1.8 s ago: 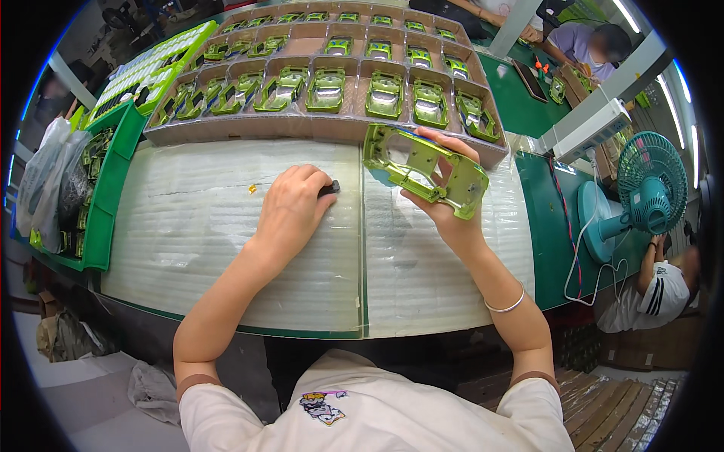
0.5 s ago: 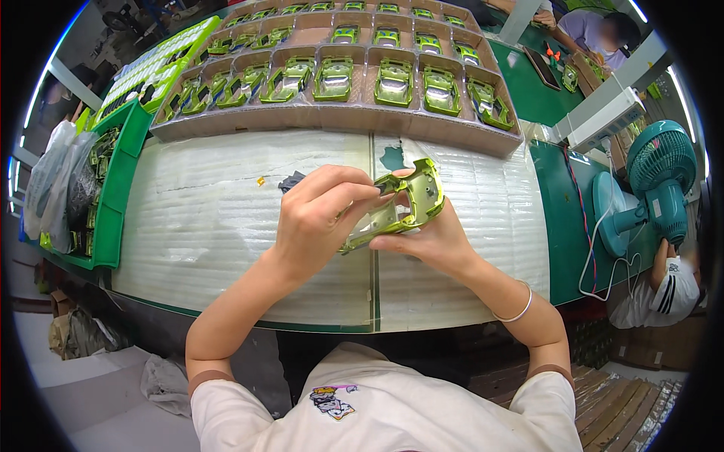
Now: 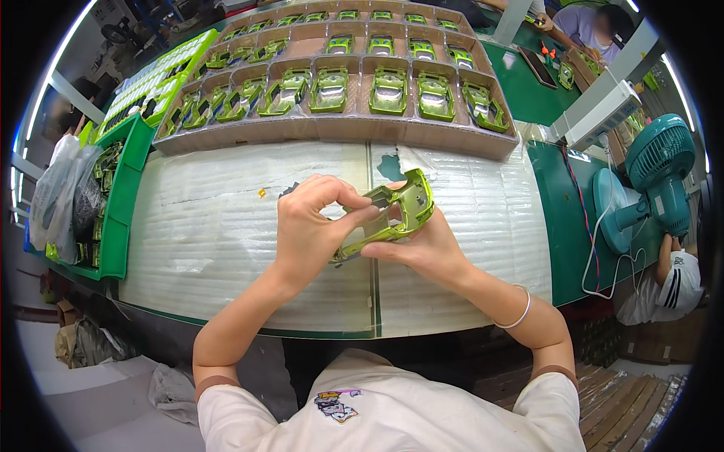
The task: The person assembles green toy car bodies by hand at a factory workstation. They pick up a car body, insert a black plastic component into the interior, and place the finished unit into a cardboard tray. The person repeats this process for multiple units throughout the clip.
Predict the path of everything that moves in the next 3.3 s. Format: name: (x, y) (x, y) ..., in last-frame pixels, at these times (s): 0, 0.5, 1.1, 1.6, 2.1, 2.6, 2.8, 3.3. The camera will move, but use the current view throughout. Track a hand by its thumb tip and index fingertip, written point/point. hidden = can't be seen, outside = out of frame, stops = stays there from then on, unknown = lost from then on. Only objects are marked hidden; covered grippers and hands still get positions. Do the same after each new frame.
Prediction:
green toy car body: (387, 217) (384, 224) (372, 221) (334, 234) (330, 239) (350, 272) (354, 271) (361, 271)
black plastic insert: (378, 201) (365, 205) hidden hidden hidden (382, 239) (388, 240) hidden
left hand: (371, 209)/(360, 206) (361, 202)/(352, 191) (371, 208)/(376, 172) (360, 217)/(333, 195) (360, 216)/(330, 197) (381, 264)/(354, 241) (389, 262)/(360, 238) (386, 249)/(361, 234)
right hand: (362, 255)/(379, 199) (355, 265)/(377, 202) (367, 256)/(379, 186) (366, 266)/(382, 211) (375, 261)/(388, 210) (380, 260)/(383, 231) (380, 256)/(380, 231) (382, 242)/(385, 225)

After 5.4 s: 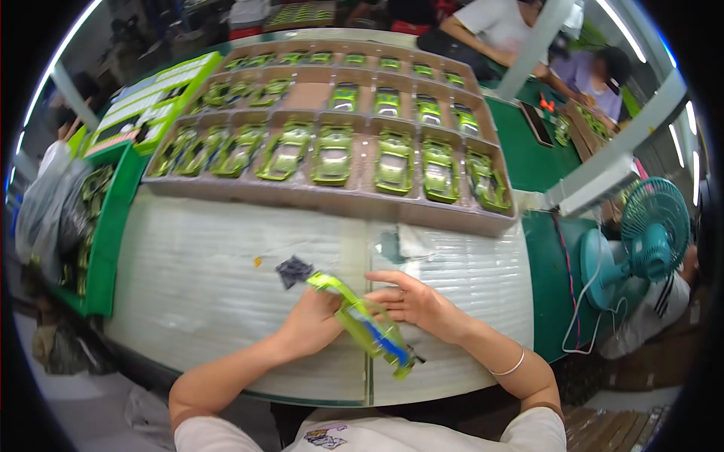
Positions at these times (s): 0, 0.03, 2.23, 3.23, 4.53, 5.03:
green toy car body: (364, 323) (366, 322) (327, 304) stops
green toy car body: (344, 98) (344, 98) (438, 247) (414, 273) (452, 276) (428, 288)
black plastic insert: hidden hidden hidden (351, 253) (274, 243) (370, 305)
left hand: (366, 314)/(354, 318) (364, 307)/(348, 316) (417, 283)/(436, 265) (334, 265)/(340, 252) (284, 242)/(288, 229) (359, 307)/(355, 290)
right hand: (386, 322)/(363, 291) (381, 334)/(357, 291) (432, 264)/(420, 238) (391, 317)/(411, 253) (415, 316)/(450, 231) (397, 328)/(425, 259)

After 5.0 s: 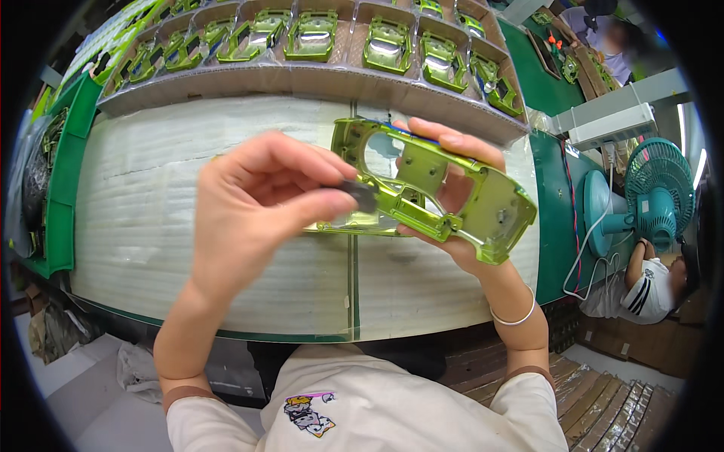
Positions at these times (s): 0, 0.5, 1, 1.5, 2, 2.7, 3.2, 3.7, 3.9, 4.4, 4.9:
green toy car body: (432, 188) (423, 205) (420, 231) (416, 236) (415, 237) (414, 237) (409, 229) (426, 280) (447, 281) (455, 279) (458, 283)
black plastic insert: (359, 197) (392, 220) (417, 258) (414, 266) (414, 266) (418, 263) (411, 259) hidden hidden hidden hidden
left hand: (342, 199)/(337, 173) (356, 226)/(373, 217) (376, 255)/(395, 250) (369, 268)/(394, 268) (366, 265)/(403, 264) (356, 267)/(400, 260) (368, 270)/(389, 259) (386, 266)/(391, 186) (389, 327)/(416, 221) (400, 297)/(434, 241) (409, 302)/(430, 245)
right hand: (394, 235)/(439, 136) (390, 240)/(424, 161) (395, 260)/(411, 208) (392, 269)/(397, 209) (393, 270)/(396, 198) (386, 275)/(390, 181) (372, 281)/(391, 171) (388, 280)/(399, 251) (421, 264)/(443, 241) (412, 259)/(448, 239) (404, 263)/(443, 243)

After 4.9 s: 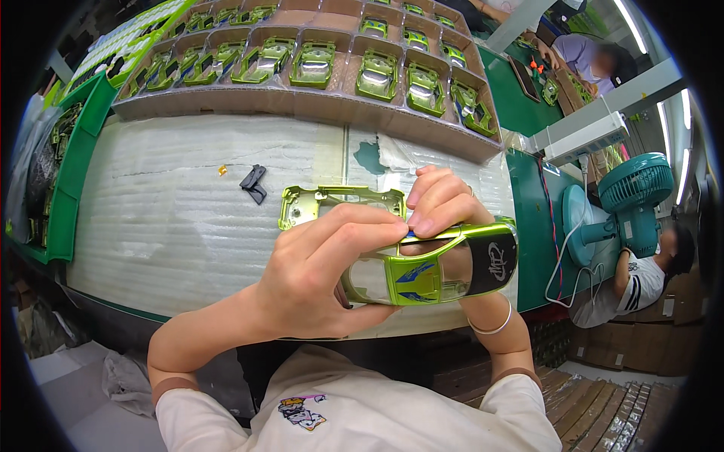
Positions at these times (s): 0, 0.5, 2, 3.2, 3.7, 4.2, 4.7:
left hand: (391, 290)/(406, 230) (381, 292)/(405, 232) (379, 262)/(389, 232) (393, 278)/(363, 269) (404, 339)/(395, 219) (396, 301)/(406, 223) (394, 309)/(405, 234)
right hand: (386, 253)/(418, 232) (386, 262)/(410, 235) (375, 261)/(394, 231) (397, 276)/(411, 246) (413, 243)/(433, 212) (384, 252)/(419, 227) (383, 261)/(419, 233)

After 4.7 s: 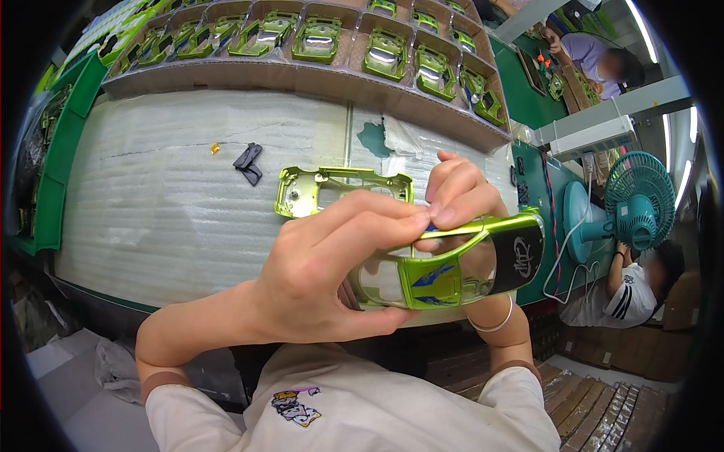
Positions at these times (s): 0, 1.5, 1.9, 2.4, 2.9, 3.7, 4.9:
green toy car body: (448, 266) (362, 228) (400, 207) (452, 244) (437, 240) (412, 211) (499, 164)
left hand: (399, 304)/(419, 225) (385, 301)/(404, 178) (388, 272)/(399, 175) (394, 253)/(416, 200) (386, 233)/(410, 200) (358, 202)/(382, 148) (457, 187)/(530, 90)
right hand: (390, 252)/(432, 224) (393, 218)/(420, 195) (401, 209)/(404, 182) (416, 238)/(419, 208) (389, 235)/(368, 208) (466, 199)/(367, 176) (473, 229)/(470, 117)

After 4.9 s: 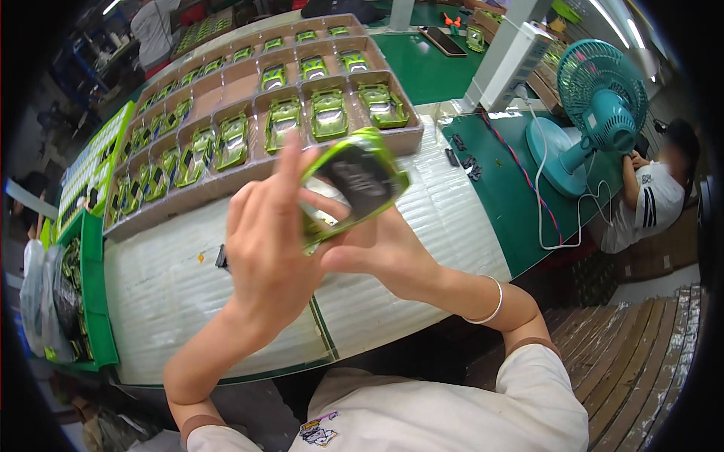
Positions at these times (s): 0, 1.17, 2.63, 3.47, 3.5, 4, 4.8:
green toy car body: (345, 190) (431, 209) (316, 260) (308, 253) (309, 252) (306, 256) (265, 276)
black plastic insert: (458, 141) (391, 224) (302, 240) (289, 236) (289, 236) (284, 242) (298, 265)
left hand: (340, 220)/(300, 132) (376, 219)/(382, 198) (295, 250)/(284, 245) (299, 245)/(289, 226) (299, 245)/(289, 227) (299, 249)/(289, 231) (288, 254)/(273, 232)
right hand: (324, 260)/(323, 160) (413, 273)/(431, 149) (299, 312)/(281, 210) (301, 310)/(276, 208) (301, 310)/(276, 207) (299, 314)/(275, 212) (299, 322)/(281, 229)

